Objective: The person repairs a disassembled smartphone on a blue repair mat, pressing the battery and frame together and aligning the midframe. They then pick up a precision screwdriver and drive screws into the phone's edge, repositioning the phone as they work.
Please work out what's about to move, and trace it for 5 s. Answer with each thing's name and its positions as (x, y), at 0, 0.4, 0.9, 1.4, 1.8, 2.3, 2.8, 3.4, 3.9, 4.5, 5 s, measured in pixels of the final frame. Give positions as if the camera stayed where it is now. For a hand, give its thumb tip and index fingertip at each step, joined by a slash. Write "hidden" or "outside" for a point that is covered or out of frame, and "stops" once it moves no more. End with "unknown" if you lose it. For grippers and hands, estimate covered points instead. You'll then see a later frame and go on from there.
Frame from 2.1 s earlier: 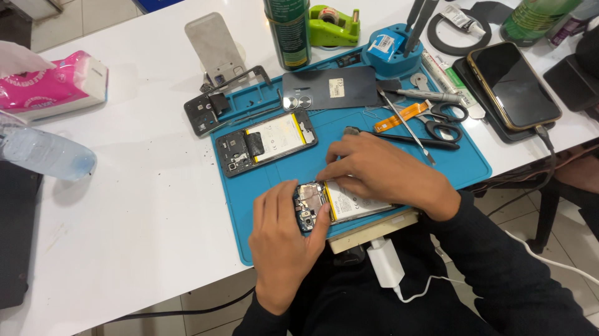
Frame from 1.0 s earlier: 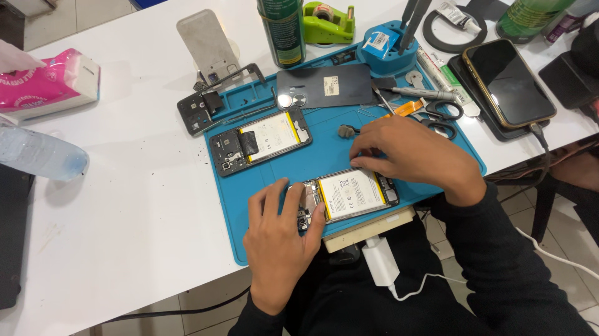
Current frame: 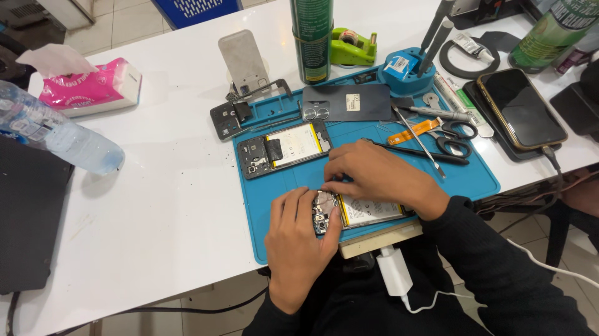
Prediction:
left hand: (336, 210)/(314, 194) (336, 211)/(317, 193) (339, 213)/(326, 191) (342, 210)/(329, 188) (342, 211)/(329, 190) (342, 211)/(326, 191) (343, 210)/(330, 189) (340, 211)/(332, 189) (340, 214)/(322, 191) (340, 212)/(329, 190) (339, 213)/(329, 189)
right hand: (328, 192)/(334, 184) (335, 186)/(338, 178) (379, 178)/(376, 171) (360, 183)/(358, 176) (344, 187)/(348, 179) (341, 188)/(346, 180) (339, 187)/(346, 179) (350, 197)/(338, 188) (347, 198)/(337, 188) (340, 193)/(336, 186) (344, 192)/(341, 186)

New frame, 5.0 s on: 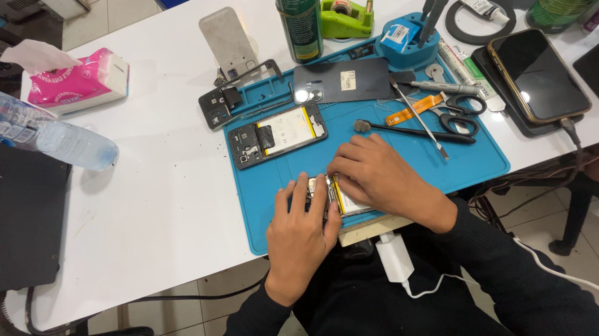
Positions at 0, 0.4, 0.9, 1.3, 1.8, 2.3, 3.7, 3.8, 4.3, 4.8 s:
opened smartphone with exposed battery: (350, 202) (351, 202) (352, 200) (352, 199) (350, 202) (350, 203) (351, 197) (351, 197) (350, 196) (359, 187)
right hand: (338, 180)/(334, 173) (336, 183)/(333, 175) (340, 178)/(334, 170) (345, 181)/(337, 175) (340, 182)/(331, 173) (337, 181)/(329, 174) (346, 178)/(337, 178) (346, 178)/(336, 178) (346, 176)/(332, 176) (409, 160)/(394, 146)

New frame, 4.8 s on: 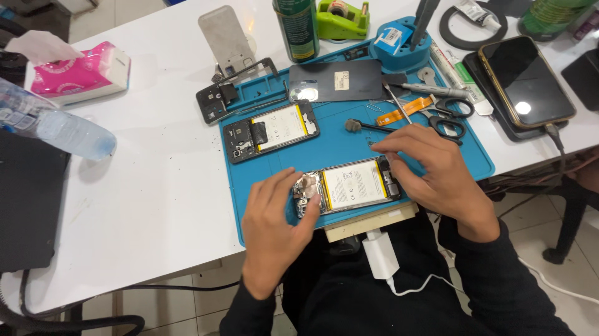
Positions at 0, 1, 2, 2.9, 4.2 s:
opened smartphone with exposed battery: (346, 187) (345, 186) (343, 184) (329, 183) (329, 183)
black phone midframe: (238, 91) (238, 91) (238, 91) (238, 91) (328, 176)
black cleaning brush: (386, 130) (386, 130) (406, 122) (403, 124) (401, 125)
metal pry tool: (404, 113) (404, 113) (417, 102) stops
left hand: (316, 196)/(300, 175) (281, 149)/(261, 107) (328, 214)/(310, 168) (312, 166)/(321, 117) (304, 213)/(302, 158)
right hand: (392, 160)/(378, 146) (460, 112)/(457, 109) (435, 120)/(435, 111) (434, 120)/(434, 109) (431, 124)/(431, 112)

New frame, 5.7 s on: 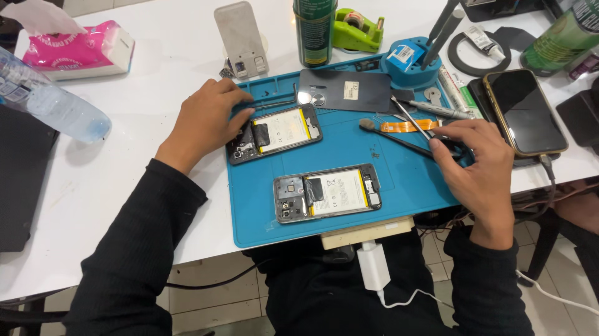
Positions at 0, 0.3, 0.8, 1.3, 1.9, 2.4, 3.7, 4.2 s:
thin phone side rail strip: (273, 103) (268, 91) (331, 172) (353, 203) (382, 190) (351, 219) (343, 214) (349, 214)
left hand: (249, 112)/(247, 101) (245, 103)/(240, 100) (301, 179)/(303, 182) (306, 235)/(320, 169) (309, 224)/(313, 171) (304, 224)/(311, 167) (325, 229)/(333, 183) (333, 222)/(339, 193)
right hand: (434, 142)/(437, 132) (439, 143)/(442, 129) (353, 183)/(353, 154) (379, 206)/(380, 195) (406, 195)/(408, 186) (375, 223)/(374, 210) (366, 220)/(374, 206) (376, 221)/(380, 209)

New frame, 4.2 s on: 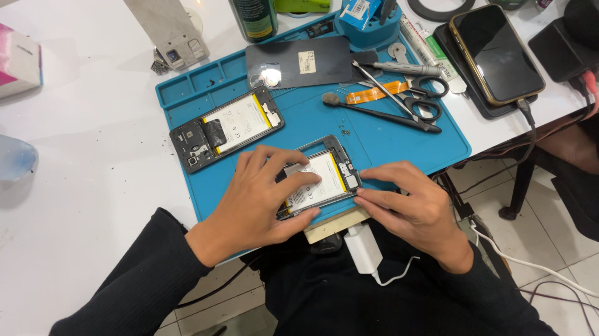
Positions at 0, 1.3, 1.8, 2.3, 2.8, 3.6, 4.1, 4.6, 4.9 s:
left hand: (313, 214)/(314, 182) (307, 213)/(313, 173) (310, 215)/(314, 170) (303, 225)/(295, 153) (279, 230)/(285, 151) (275, 233)/(251, 172) (277, 226)/(255, 173) (265, 226)/(243, 173) (266, 223)/(247, 169)
right hand: (359, 202)/(361, 190) (347, 220)/(345, 199) (345, 222)/(346, 201) (345, 189)/(340, 139) (344, 187)/(336, 153) (347, 181)/(336, 152) (348, 178)/(337, 151) (350, 177)/(337, 151) (351, 170)/(345, 140)

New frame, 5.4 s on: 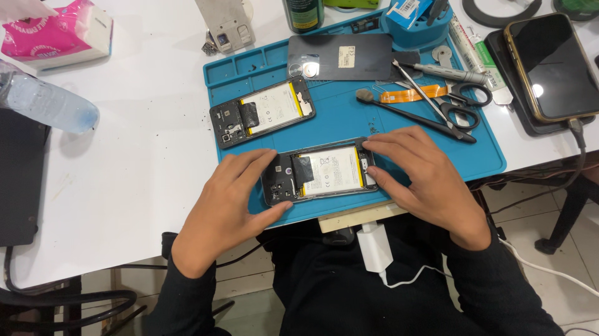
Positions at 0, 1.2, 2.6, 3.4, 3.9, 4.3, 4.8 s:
opened smartphone with exposed battery: (321, 173) (323, 170) (311, 170) (331, 178) (341, 175) (344, 175) (348, 176)
black phone midframe: (319, 172) (321, 170) (309, 169) (329, 178) (340, 175) (342, 175) (346, 176)
left hand: (285, 208)/(270, 154) (288, 206)/(281, 148) (248, 169)/(268, 148) (264, 165)/(290, 155) (275, 155)/(313, 146) (290, 156)/(317, 150) (315, 163)/(319, 154)
right hand: (371, 174)/(367, 144) (363, 198)/(369, 133) (371, 142)/(363, 120) (383, 129)/(377, 133) (401, 135)/(387, 120) (407, 133)/(386, 131) (384, 148)/(380, 159)

